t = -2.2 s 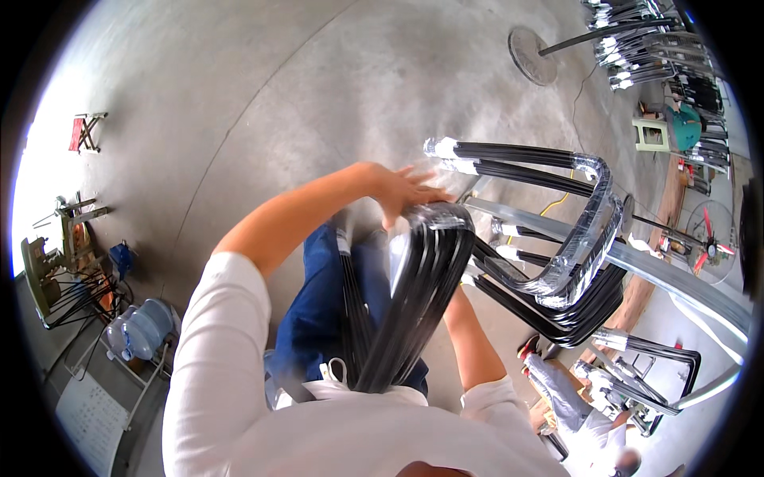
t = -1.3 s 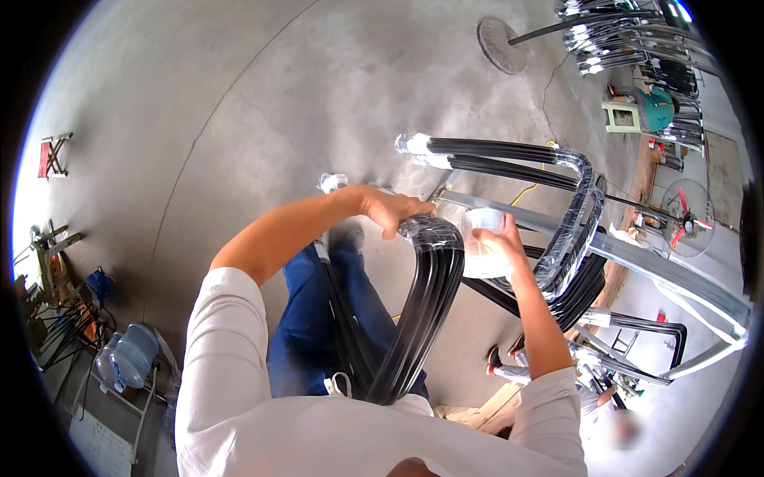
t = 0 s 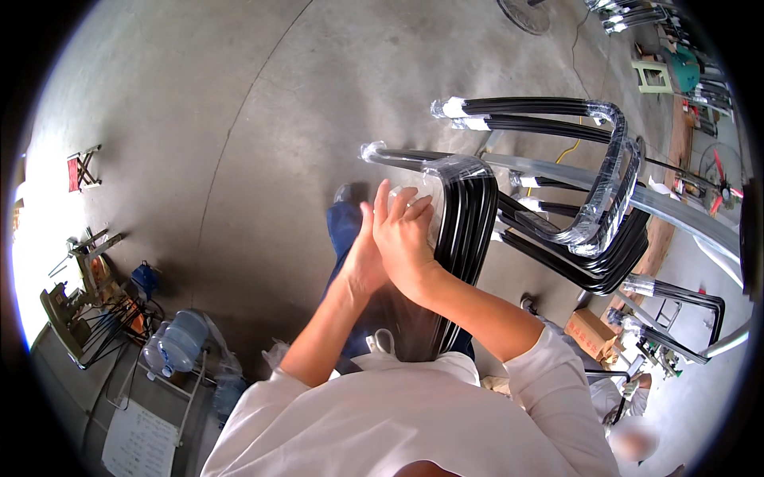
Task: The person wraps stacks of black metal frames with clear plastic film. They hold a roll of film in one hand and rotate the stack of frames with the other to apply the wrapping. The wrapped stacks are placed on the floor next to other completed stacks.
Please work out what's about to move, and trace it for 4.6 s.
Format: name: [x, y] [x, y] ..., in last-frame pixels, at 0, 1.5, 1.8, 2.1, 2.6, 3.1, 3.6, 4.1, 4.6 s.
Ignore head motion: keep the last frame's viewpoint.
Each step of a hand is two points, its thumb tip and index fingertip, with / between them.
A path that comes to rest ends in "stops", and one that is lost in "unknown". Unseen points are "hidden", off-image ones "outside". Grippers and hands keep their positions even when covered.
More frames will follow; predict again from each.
roll of clear plastic film: [400, 221] [430, 223] [355, 218] [361, 223] [365, 241] [477, 256] [457, 314] [369, 276] [388, 297]
stack of black U-shaped metal frames: [461, 244] [461, 244] [461, 244] [461, 244] [461, 244] [444, 259] [456, 281] stops
left hand: [388, 214]/[405, 195] [377, 252]/[412, 226] [358, 222]/[383, 221] [354, 228]/[371, 218] [363, 226]/[376, 228] [416, 236]/[411, 222] [469, 379]/[419, 287] [355, 285]/[377, 271] [412, 274]/[420, 273]
right hand: [388, 218]/[389, 184] [417, 237]/[459, 185] [360, 253]/[404, 178] [363, 270]/[405, 200] [435, 218]/[426, 222] [476, 232]/[468, 228] [446, 353]/[482, 274] [402, 268]/[390, 262] [447, 266]/[431, 252]

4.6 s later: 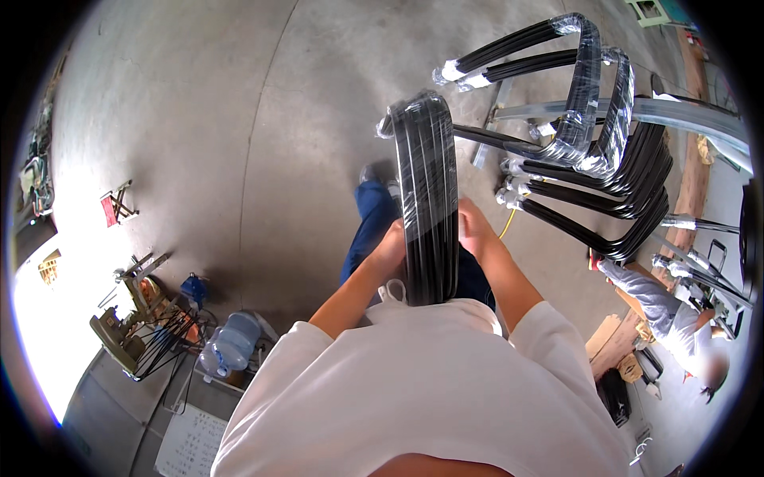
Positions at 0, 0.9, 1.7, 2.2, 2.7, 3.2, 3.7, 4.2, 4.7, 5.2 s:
roll of clear plastic film: [391, 238] [431, 271] [410, 238] [509, 277] [427, 304] [412, 268] [473, 238] [487, 312] [391, 302] [386, 294]
stack of black U-shaped metal frames: [427, 197] [427, 197] [427, 197] [455, 213] [461, 198] [461, 198] [447, 200] [443, 227] [441, 214] [434, 208]
left hand: [418, 218]/[430, 219] [449, 317]/[418, 255] [413, 224]/[406, 214] [457, 195]/[476, 193] [373, 297]/[375, 287] [418, 281]/[409, 260] [431, 234]/[431, 201] [447, 214]/[460, 204] [448, 208]/[446, 198] [396, 309]/[379, 288]
right hand: [449, 203]/[435, 195] [415, 315]/[464, 244] [437, 230]/[425, 225] [520, 270]/[520, 244] [414, 302]/[435, 278] [483, 231]/[473, 226] [462, 231]/[454, 218] [465, 324]/[496, 299] [378, 318]/[415, 298] [381, 309]/[415, 294]

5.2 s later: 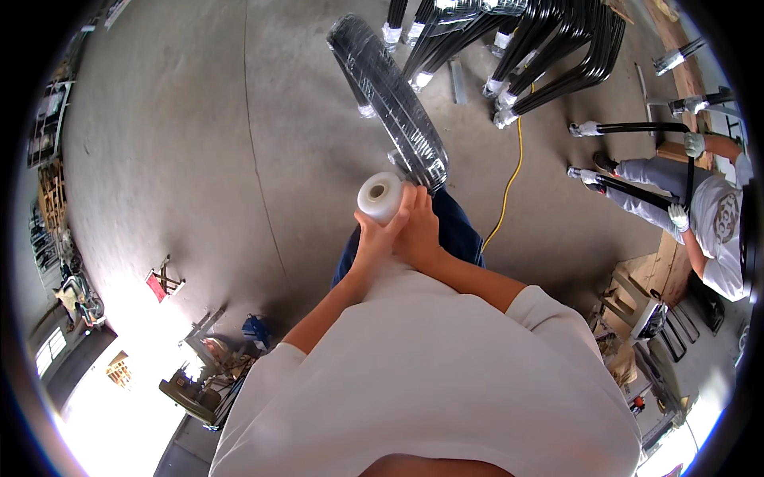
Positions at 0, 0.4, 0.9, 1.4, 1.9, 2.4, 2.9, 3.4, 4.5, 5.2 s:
roll of clear plastic film: [381, 198] [386, 179] [424, 137] [402, 139] [432, 250] [376, 213] [379, 221] [355, 174] [405, 143] [451, 181]
stack of black U-shaped metal frames: [392, 101] [392, 101] [392, 101] [355, 121] [341, 127] [377, 104] [385, 110] [385, 110] [366, 106] [350, 118]
left hand: [396, 208]/[379, 203] [396, 171]/[378, 161] [423, 142]/[420, 122] [379, 154]/[379, 137] [361, 143]/[371, 137] [394, 120]/[377, 115] [379, 257]/[358, 224] [369, 190]/[349, 168] [408, 198]/[393, 180] [386, 204]/[396, 184]
right hand: [381, 215]/[406, 184] [444, 166]/[441, 165] [412, 149]/[414, 122] [399, 158]/[413, 120] [426, 271]/[434, 230] [372, 233]/[398, 194] [368, 234]/[396, 203] [434, 167]/[430, 166] [396, 159]/[406, 131] [458, 165]/[426, 178]

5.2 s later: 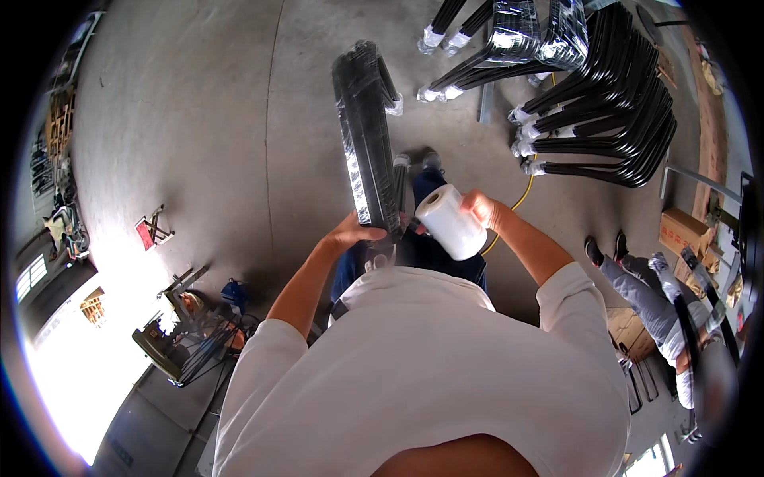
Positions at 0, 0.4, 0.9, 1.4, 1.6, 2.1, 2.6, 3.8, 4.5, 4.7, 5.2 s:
roll of clear plastic film: [451, 222] [443, 244] [432, 259] [424, 254] [412, 250] [433, 230] [452, 223] [461, 86] [523, 97] [518, 159] [533, 215]
stack of black U-shaped metal frames: [366, 143] [365, 143] [357, 145] [358, 145] [352, 146] [340, 151] [376, 146] [400, 25] outside outside outside
left hand: [383, 236]/[397, 212] [381, 238]/[397, 215] [374, 242]/[388, 217] [373, 245]/[390, 221] [367, 243]/[385, 221] [334, 224]/[382, 222] [402, 223]/[413, 224] outside outside outside unknown
right hand: [462, 210]/[428, 211] [454, 252]/[415, 230] [436, 277]/[407, 243] [435, 272]/[404, 242] [421, 263]/[400, 239] [435, 225]/[422, 218] [500, 211]/[420, 172] [486, 85]/[433, 52] [537, 123]/[526, 69] [533, 179]/[534, 126] [555, 247]/[553, 193]

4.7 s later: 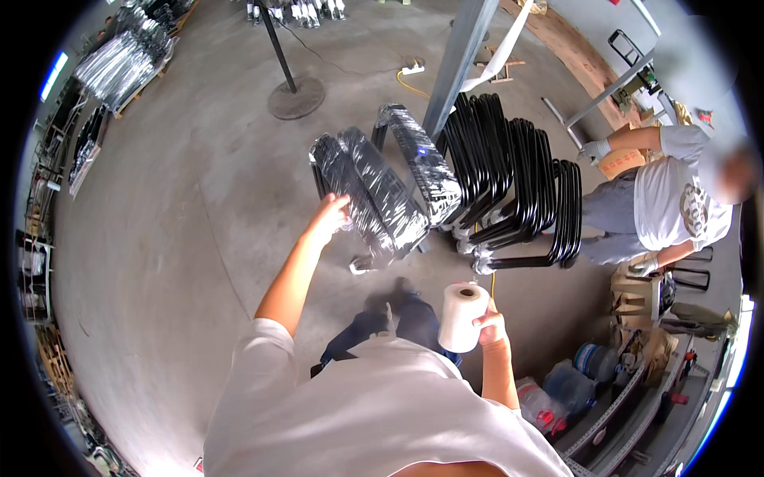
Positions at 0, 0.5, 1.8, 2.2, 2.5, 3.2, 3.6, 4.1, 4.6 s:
roll of clear plastic film: [463, 317] [494, 331] [584, 274] [559, 264] [560, 258] [563, 272] [566, 260] [582, 264] [574, 283]
left hand: [345, 198]/[346, 198] outside/[544, 451] [531, 249]/[533, 252] [543, 251]/[546, 254] [543, 242]/[546, 248] [535, 245]/[530, 247] [545, 257]/[543, 259] [529, 235]/[526, 238] [529, 279]/[527, 279]
right hand: [478, 325]/[459, 285] [518, 338]/[497, 306] [598, 273]/[578, 257] [568, 256]/[551, 251] [570, 251]/[552, 247] [561, 257]/[552, 251] [568, 254]/[565, 243] [593, 276]/[576, 250] [582, 300]/[568, 272]

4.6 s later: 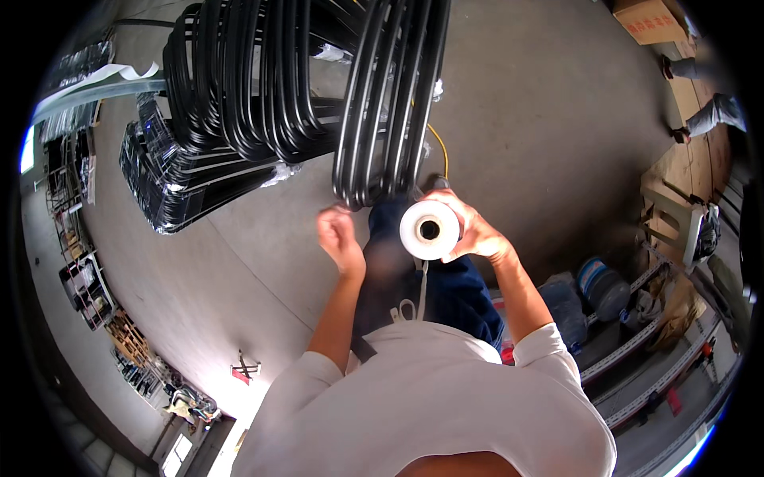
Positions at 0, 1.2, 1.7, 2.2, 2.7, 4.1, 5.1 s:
roll of clear plastic film: [430, 229] [447, 240] [445, 245] [393, 258] [367, 154] hidden [484, 163]
stack of black U-shaped metal frames: [392, 95] [438, 101] [430, 89] [416, 85] [414, 76] [418, 91] [405, 86]
left hand: [341, 215]/[338, 214] [444, 267]/[423, 220] [445, 265]/[415, 225] [410, 257]/[361, 241] [378, 180]/[352, 146] [390, 173]/[399, 125] [400, 88]/[436, 96]
right hand: [441, 267]/[420, 202] [422, 204]/[401, 208] [421, 218]/[413, 219] [408, 212]/[407, 209] [410, 214]/[405, 208] [402, 147]/[391, 142] [464, 165]/[500, 139]

